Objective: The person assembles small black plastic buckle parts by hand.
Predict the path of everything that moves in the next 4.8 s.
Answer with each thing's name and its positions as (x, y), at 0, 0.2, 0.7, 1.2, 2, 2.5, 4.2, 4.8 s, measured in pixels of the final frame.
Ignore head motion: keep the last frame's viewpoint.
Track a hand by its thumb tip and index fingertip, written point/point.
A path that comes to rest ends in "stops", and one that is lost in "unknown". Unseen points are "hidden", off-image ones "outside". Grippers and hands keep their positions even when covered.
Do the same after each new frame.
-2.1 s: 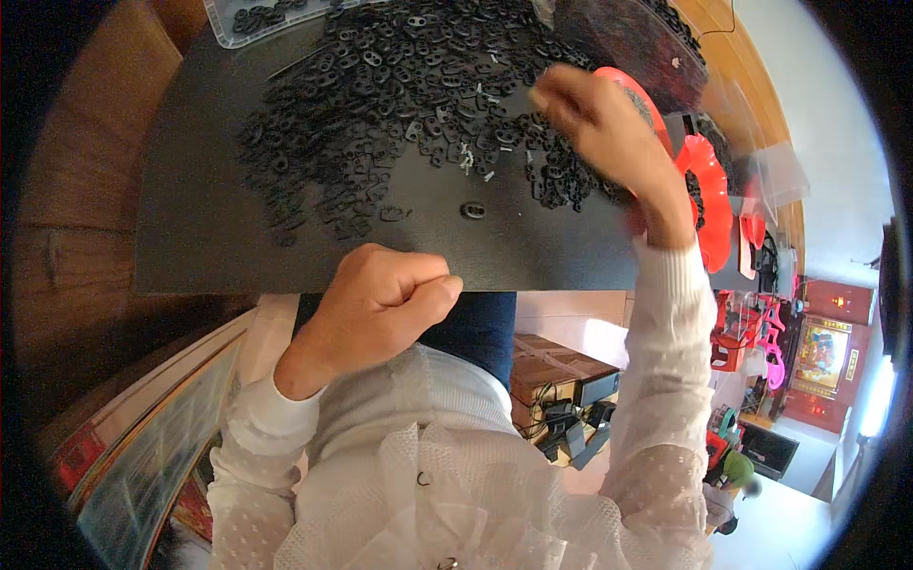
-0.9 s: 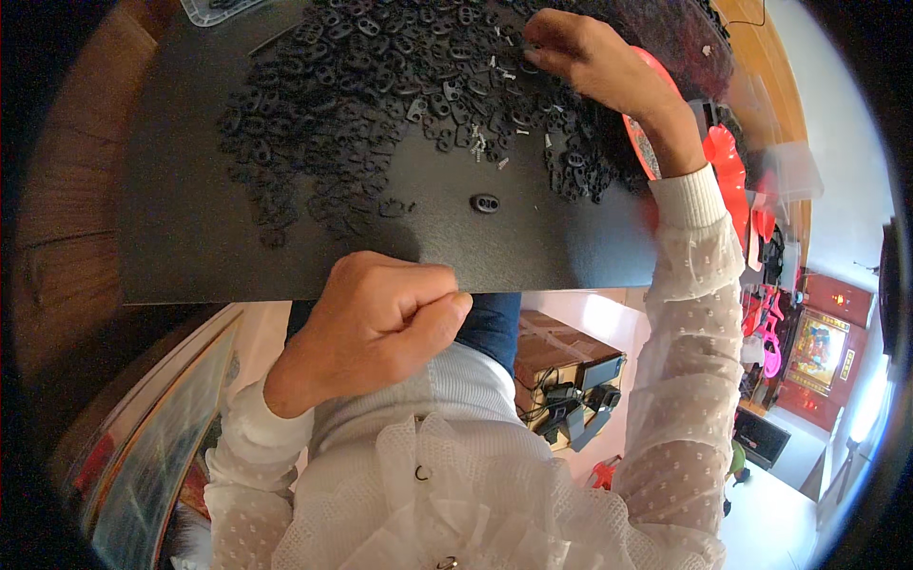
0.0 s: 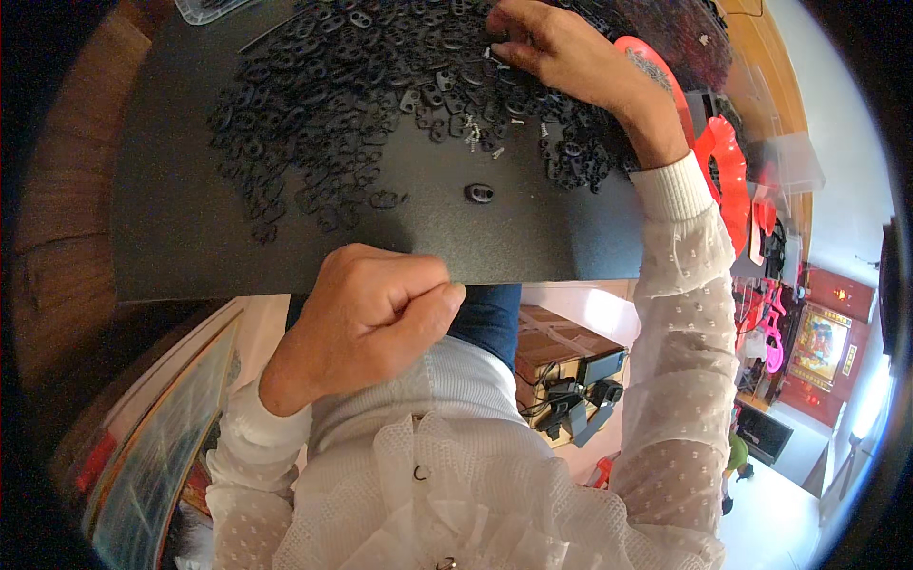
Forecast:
left hand: (450, 293)/(402, 315) (453, 295)/(407, 315) (451, 295)/(406, 314) (447, 293)/(400, 316) (450, 292)/(403, 315) (449, 292)/(401, 314) (429, 235)/(415, 250) (445, 79)/(424, 96)
right hand: (521, 44)/(510, 30) (542, 43)/(530, 32) (526, 21)/(523, 10) (545, 23)/(543, 14) (544, 22)/(545, 15) (542, 22)/(545, 15) (537, 26)/(538, 20) (531, 26)/(542, 24)

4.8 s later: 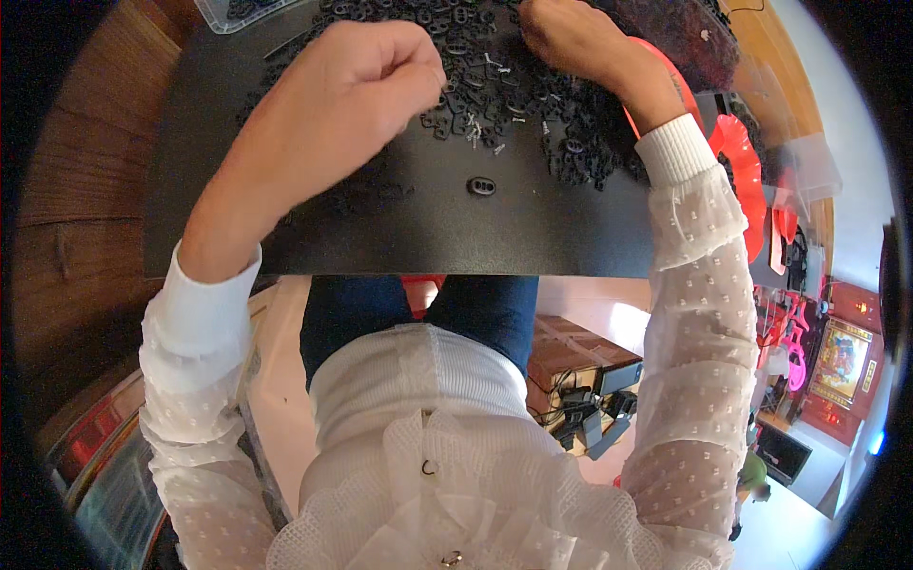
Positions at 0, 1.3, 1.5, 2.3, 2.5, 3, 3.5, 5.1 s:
left hand: (437, 81)/(421, 98) (450, 15)/(450, 42) (437, 0)/(438, 26) (436, 4)/(441, 28) (434, 3)/(439, 28) (428, 31)/(427, 59) (426, 6)/(424, 31) unknown
right hand: (533, 32)/(544, 31) (477, 24)/(486, 40) outside/(468, 30) outside/(462, 32) outside/(463, 30) (439, 15)/(458, 53) outside/(459, 26) unknown

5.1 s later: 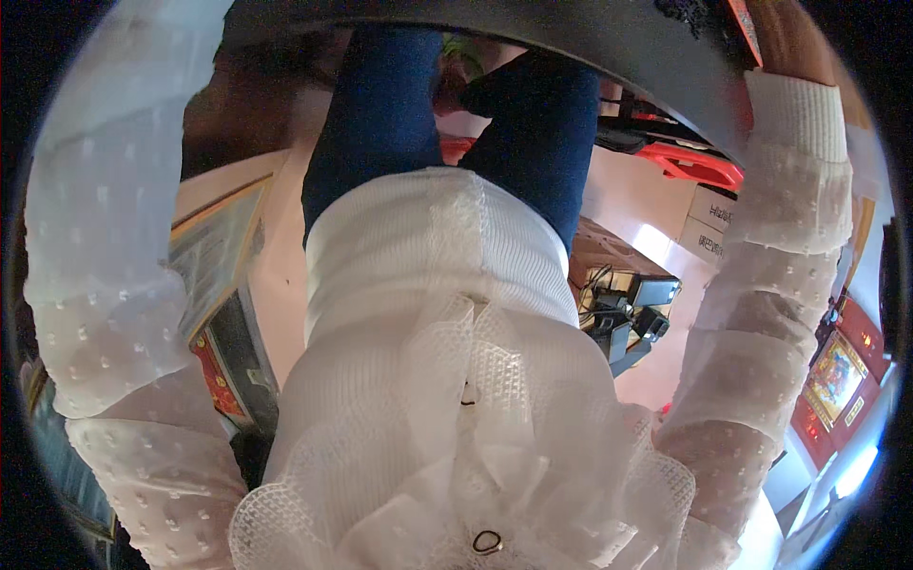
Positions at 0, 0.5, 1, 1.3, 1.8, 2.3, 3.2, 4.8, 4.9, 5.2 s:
flat black plastic buckle insert: outside outside outside outside outside outside outside (536, 36) (534, 37) (491, 42)

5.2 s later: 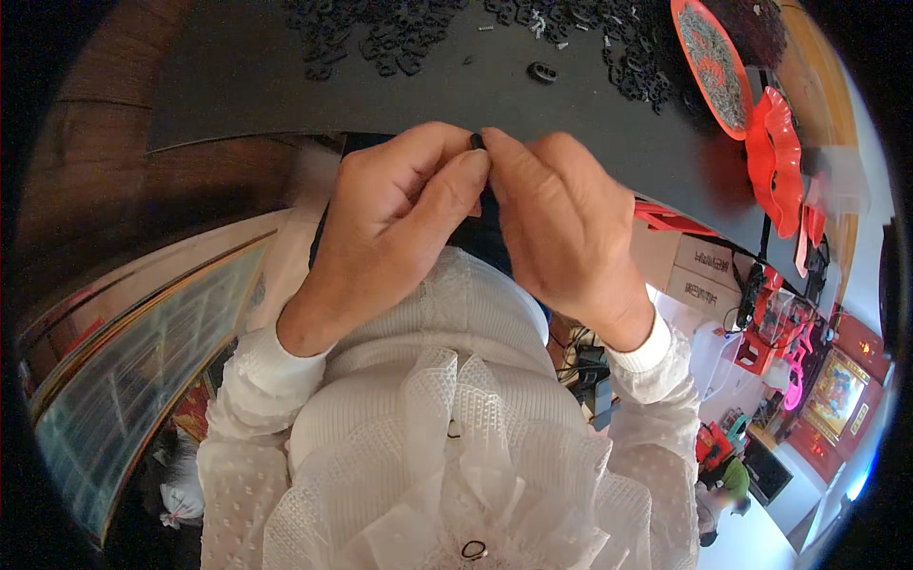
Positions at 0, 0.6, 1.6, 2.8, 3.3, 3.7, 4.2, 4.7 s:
flat black plastic buckle insert: (476, 142) (473, 154) (438, 85) (474, 94) (477, 99) (494, 103) (489, 110) (502, 86)
left hand: (477, 163)/(481, 173) (460, 170)/(462, 172) (445, 104)/(455, 124) (478, 102)/(478, 128) (482, 106)/(477, 131) (496, 117)/(480, 139) (488, 124)/(475, 144) (500, 106)/(477, 121)
right hand: (506, 191)/(499, 150) (519, 116)/(539, 108) (516, 65)/(501, 46) (490, 51)/(499, 82) (481, 69)/(510, 93) (522, 76)/(529, 100) (515, 106)/(526, 106) (523, 90)/(542, 99)

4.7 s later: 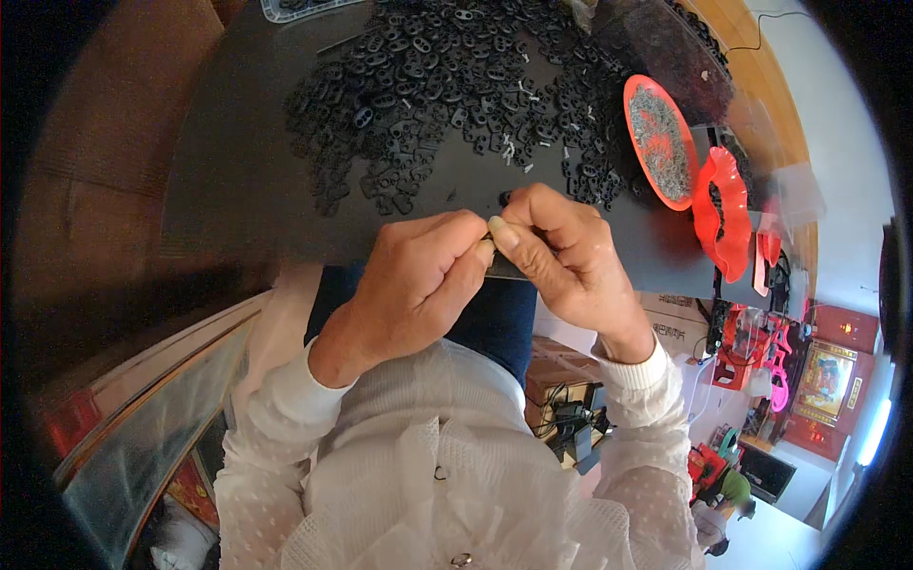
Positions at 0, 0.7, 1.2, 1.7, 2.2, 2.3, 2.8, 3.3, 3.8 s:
flat black plastic buckle insert: (488, 239) (479, 239) (482, 242) (476, 239) (465, 223) (461, 221) (455, 206) (460, 221) (469, 222)
oval black plastic buckle shell: hidden hidden hidden hidden (527, 118) (518, 160) (490, 210) (498, 219) (503, 223)
small metal coil spring: hidden (494, 234) (497, 239) (488, 227) (478, 216) (474, 212) (467, 194) (475, 214) (484, 223)
left hand: (483, 245)/(465, 256) (471, 240)/(462, 247) (470, 243)/(466, 248) (467, 242)/(463, 244) (455, 225)/(460, 240) (452, 219)/(460, 237) (441, 203)/(461, 222) (450, 213)/(455, 240) (459, 223)/(452, 251)
right hand: (502, 232)/(516, 235) (532, 30)/(541, 25) (565, 47)/(561, 42) (540, 51)/(549, 47) (529, 100)/(540, 132) (519, 134)/(531, 173) (497, 182)/(502, 222) (510, 193)/(511, 232) (510, 204)/(517, 234)

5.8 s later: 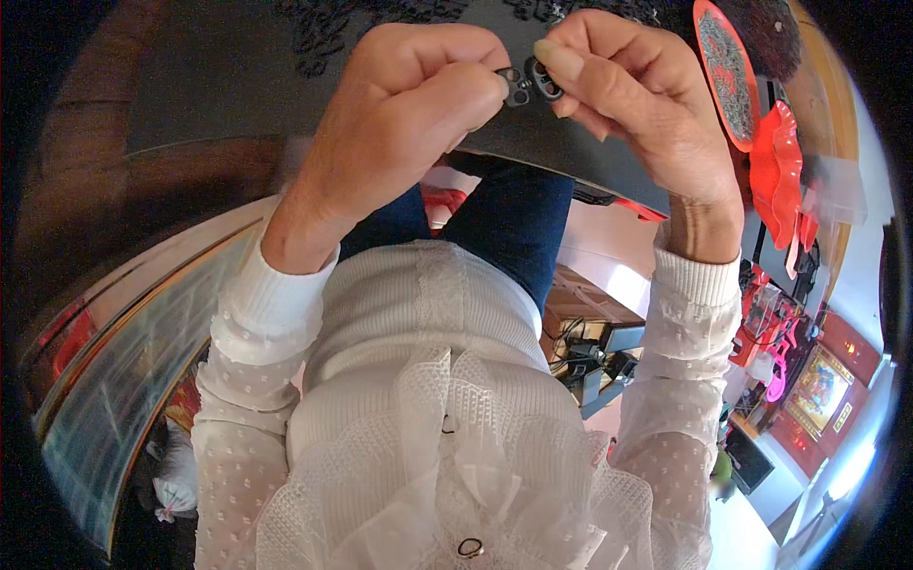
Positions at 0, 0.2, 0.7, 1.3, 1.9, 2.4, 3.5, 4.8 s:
flat black plastic buckle insert: (512, 88) (514, 87) (519, 87) (523, 86) (513, 64) (518, 101) hidden (521, 120)
oval black plastic buckle shell: (544, 80) (534, 79) (538, 80) (541, 78) (532, 58) (521, 85) hidden (526, 108)
left hand: (493, 83)/(471, 121) (496, 83)/(480, 119) (505, 86)/(494, 121) (509, 97)/(496, 123) (502, 77)/(508, 100) (496, 49)/(498, 102) (505, 96)/(467, 109) (495, 83)/(456, 118)
right hand: (573, 53)/(564, 82) (554, 53)/(546, 82) (563, 43)/(543, 69) (550, 40)/(560, 87) (517, 82)/(528, 48) (505, 128)/(517, 60) (504, 145)/(537, 120) (563, 96)/(562, 117)

